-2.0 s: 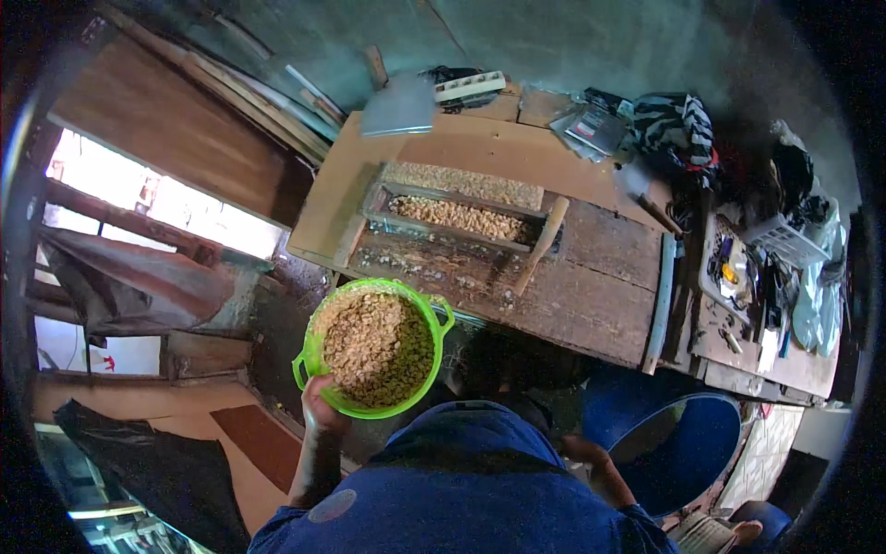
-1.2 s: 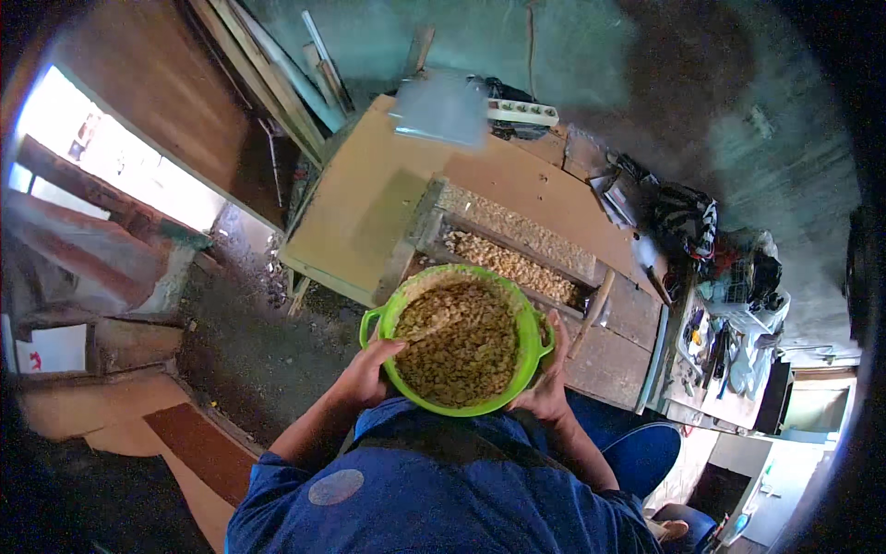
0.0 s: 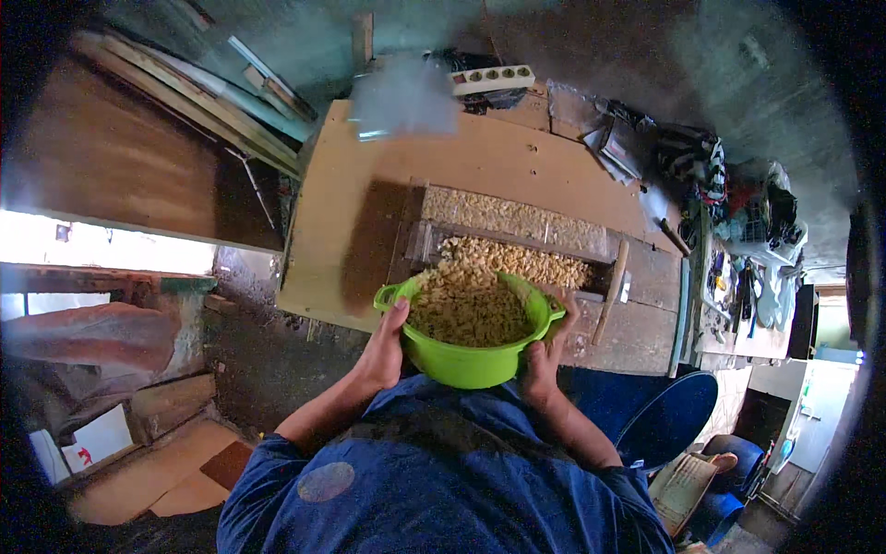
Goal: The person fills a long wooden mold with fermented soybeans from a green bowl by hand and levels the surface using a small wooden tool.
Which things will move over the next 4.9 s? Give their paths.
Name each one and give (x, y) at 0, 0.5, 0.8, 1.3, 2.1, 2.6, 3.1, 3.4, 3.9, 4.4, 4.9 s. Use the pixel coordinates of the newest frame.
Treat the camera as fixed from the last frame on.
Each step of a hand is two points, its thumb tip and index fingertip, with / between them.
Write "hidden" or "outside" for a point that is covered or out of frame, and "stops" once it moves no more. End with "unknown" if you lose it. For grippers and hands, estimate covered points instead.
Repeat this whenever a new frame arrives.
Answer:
green plastic bowl of soybeans: (469, 328) (481, 337) (500, 337) (537, 333) (568, 329) (524, 322) (486, 317) (474, 311) (450, 321) (389, 330) (386, 329)
left hand: (395, 298)/(422, 291) (407, 291)/(440, 288) (432, 290)/(459, 287) (478, 290)/(499, 291) (516, 287)/(532, 294) (456, 279)/(487, 279) (416, 273)/(452, 274) (408, 268)/(445, 269) (403, 359)/(397, 316) (343, 357)/(323, 316) (340, 355)/(325, 318)
right hand: (534, 347)/(565, 288) (542, 347)/(581, 297) (558, 354)/(598, 308) (587, 350)/(621, 313) (614, 343)/(641, 311) (575, 340)/(608, 294) (543, 332)/(579, 285) (533, 323)/(569, 281) (514, 349)/(544, 300) (388, 301)/(404, 278) (346, 309)/(345, 314)

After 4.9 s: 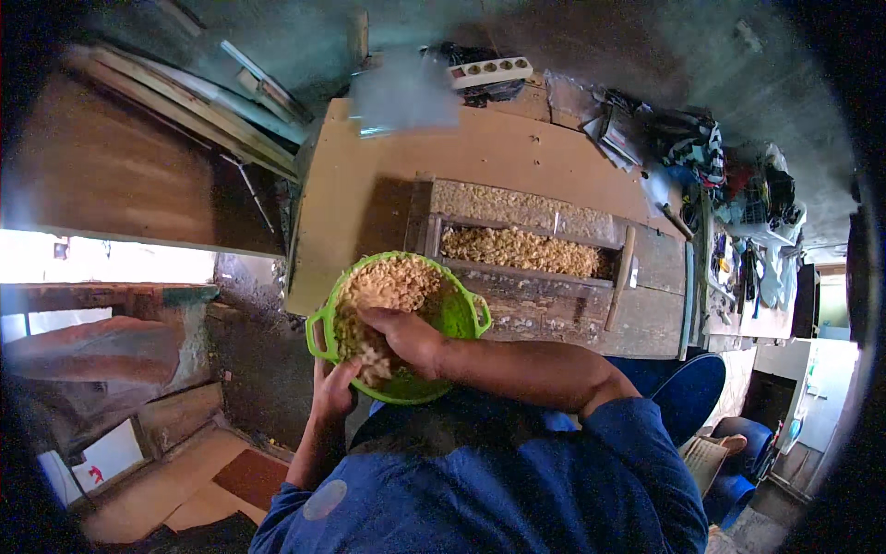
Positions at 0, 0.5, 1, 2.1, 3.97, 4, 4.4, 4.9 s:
green plastic bowl of soybeans: (399, 327) (397, 323) (381, 333) (395, 332) (380, 337) stops
left hand: (355, 357)/(336, 320) (341, 353)/(332, 313) (328, 368)/(316, 330) (352, 365)/(325, 324) (328, 368)/(297, 337) (328, 368)/(298, 337) (332, 369)/(305, 339) (336, 376)/(308, 342)
right hand: (359, 308)/(356, 314) (438, 251)/(417, 262) (467, 228)/(469, 220) (361, 343)/(362, 319) (456, 248)/(454, 230) (456, 247)/(455, 229) (466, 255)/(463, 235) (476, 253)/(474, 231)

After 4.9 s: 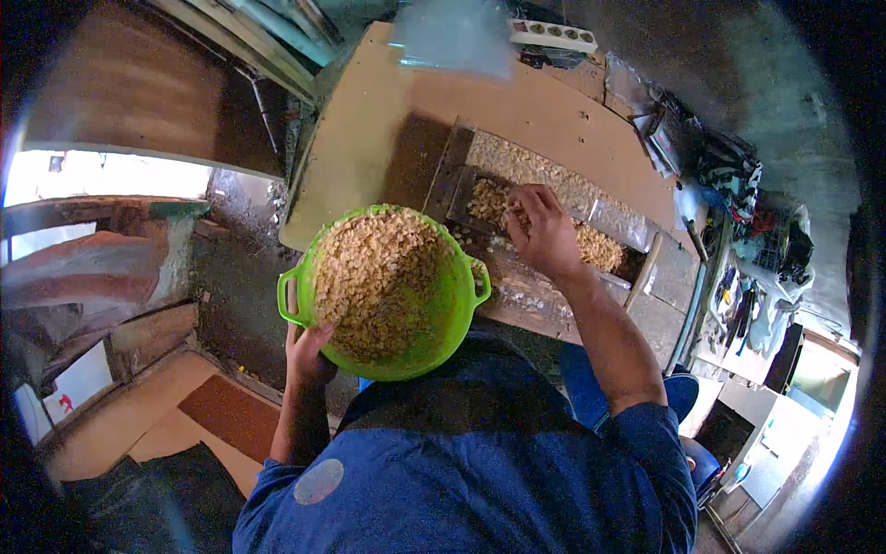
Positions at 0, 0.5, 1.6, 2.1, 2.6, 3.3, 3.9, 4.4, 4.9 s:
green plastic bowl of soybeans: (385, 292) (386, 292) (401, 296) (405, 296) (415, 298) (415, 304) (401, 302) (389, 298) (384, 294)
left hand: (326, 324)/(299, 280) (325, 325)/(299, 279) (335, 330)/(309, 278) (341, 327)/(321, 283) (351, 329)/(327, 279) (354, 335)/(344, 286) (343, 335)/(325, 290) (327, 329)/(301, 287) (324, 327)/(300, 286)
right hand: (504, 218)/(507, 195) (522, 226)/(527, 204) (551, 242)/(557, 220) (573, 250)/(577, 232) (569, 256)/(576, 235) (614, 267)/(618, 254) (540, 232)/(532, 208) (505, 229)/(488, 203) (499, 213)/(488, 184)

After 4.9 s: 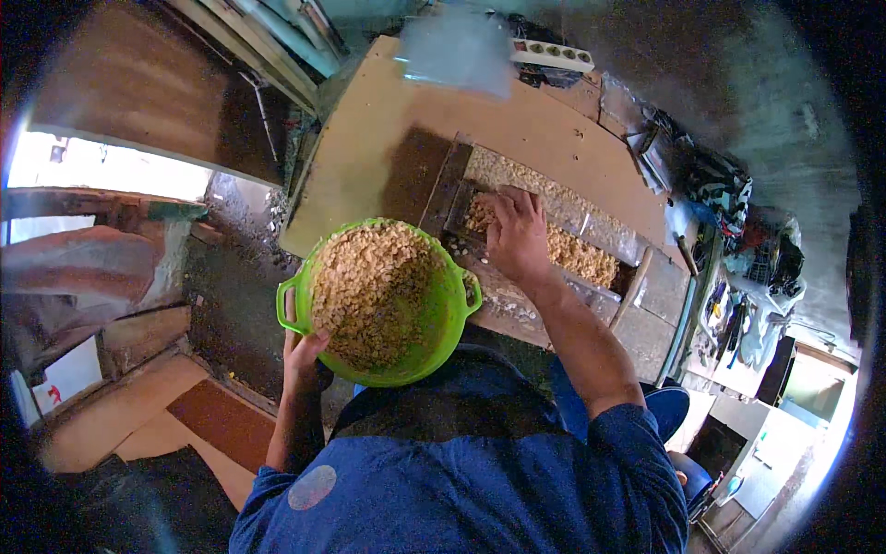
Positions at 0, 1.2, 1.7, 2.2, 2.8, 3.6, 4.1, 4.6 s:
green plastic bowl of soybeans: (379, 302) (484, 322) (483, 326) (490, 324) (533, 329) (519, 333) stops
left hand: (320, 332)/(297, 291) (436, 340)/(425, 286) (436, 352)/(417, 297) (444, 352)/(417, 298) (504, 361)/(481, 309) (479, 362)/(454, 308) (474, 370)/(440, 315) (479, 368)/(445, 312)
right hand: (493, 225)/(483, 197) (519, 295)/(501, 303) (596, 246)/(592, 243) (630, 263)/(625, 250) (509, 312)/(497, 291) (611, 249)/(602, 242) (595, 261)/(597, 246) (605, 275)/(606, 262)

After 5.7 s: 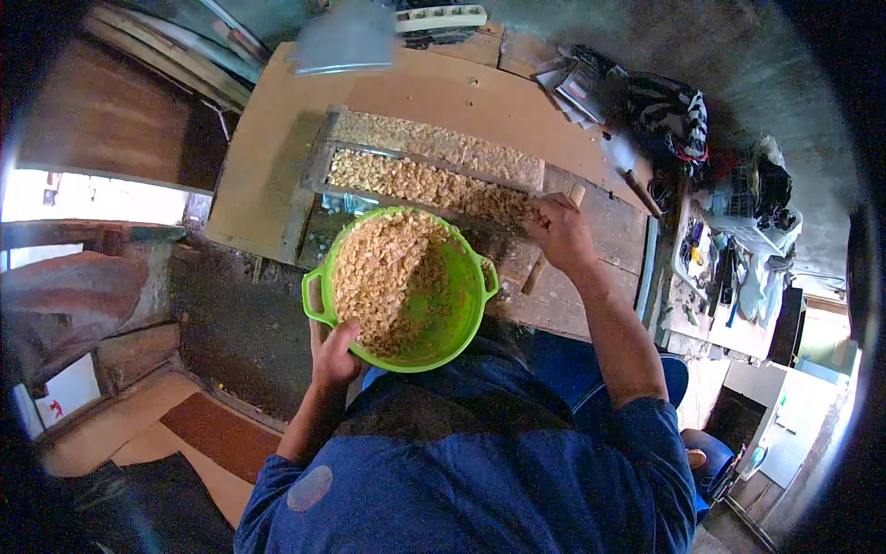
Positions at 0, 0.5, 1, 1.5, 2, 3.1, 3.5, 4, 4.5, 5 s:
left hand: (349, 322)/(328, 271) (349, 322)/(328, 274) (351, 323)/(326, 275) (350, 324)/(333, 281) (354, 326)/(338, 286) (356, 330)/(332, 280) stops
right hand: (535, 216)/(536, 204) (548, 224)/(548, 211) (559, 221)/(553, 207) (409, 312)/(401, 281) (487, 229)/(487, 216) (541, 214)/(528, 197) (554, 228)/(543, 210) (542, 218)/(525, 205) (420, 305)/(410, 280) (453, 261)/(449, 246)

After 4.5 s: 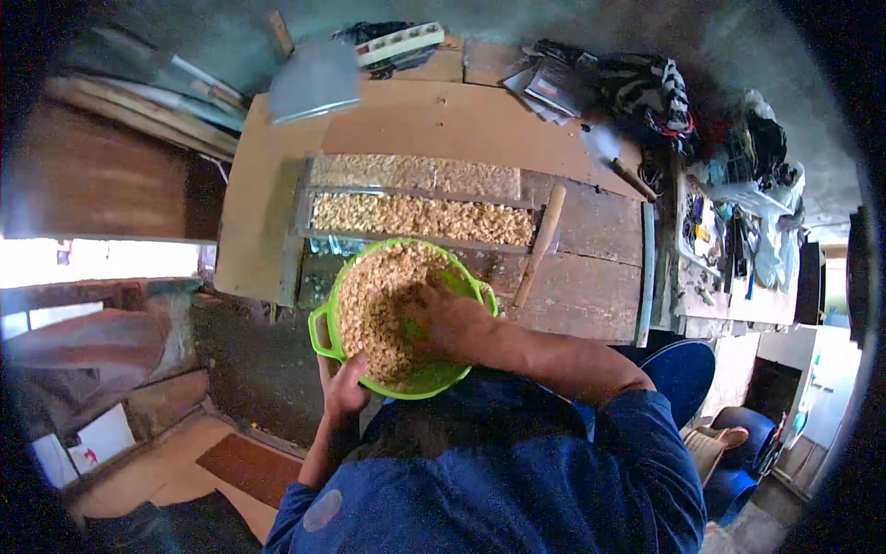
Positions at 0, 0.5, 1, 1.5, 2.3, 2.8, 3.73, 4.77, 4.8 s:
green plastic bowl of soybeans: (403, 319) (399, 319) (388, 322) (379, 323) (381, 325) (381, 326) (371, 326) (327, 333) (327, 333)
left hand: (360, 354)/(332, 312) (353, 359)/(333, 317) (345, 361)/(318, 317) (335, 361)/(309, 319) unknown
right hand: (417, 330)/(405, 308) (438, 286)/(433, 271) (492, 212)/(492, 204) (534, 218)/(529, 207) (550, 231)/(535, 214) (515, 242)/(500, 229) (457, 245)/(437, 228) (353, 339)/(343, 328) (353, 337)/(343, 324)

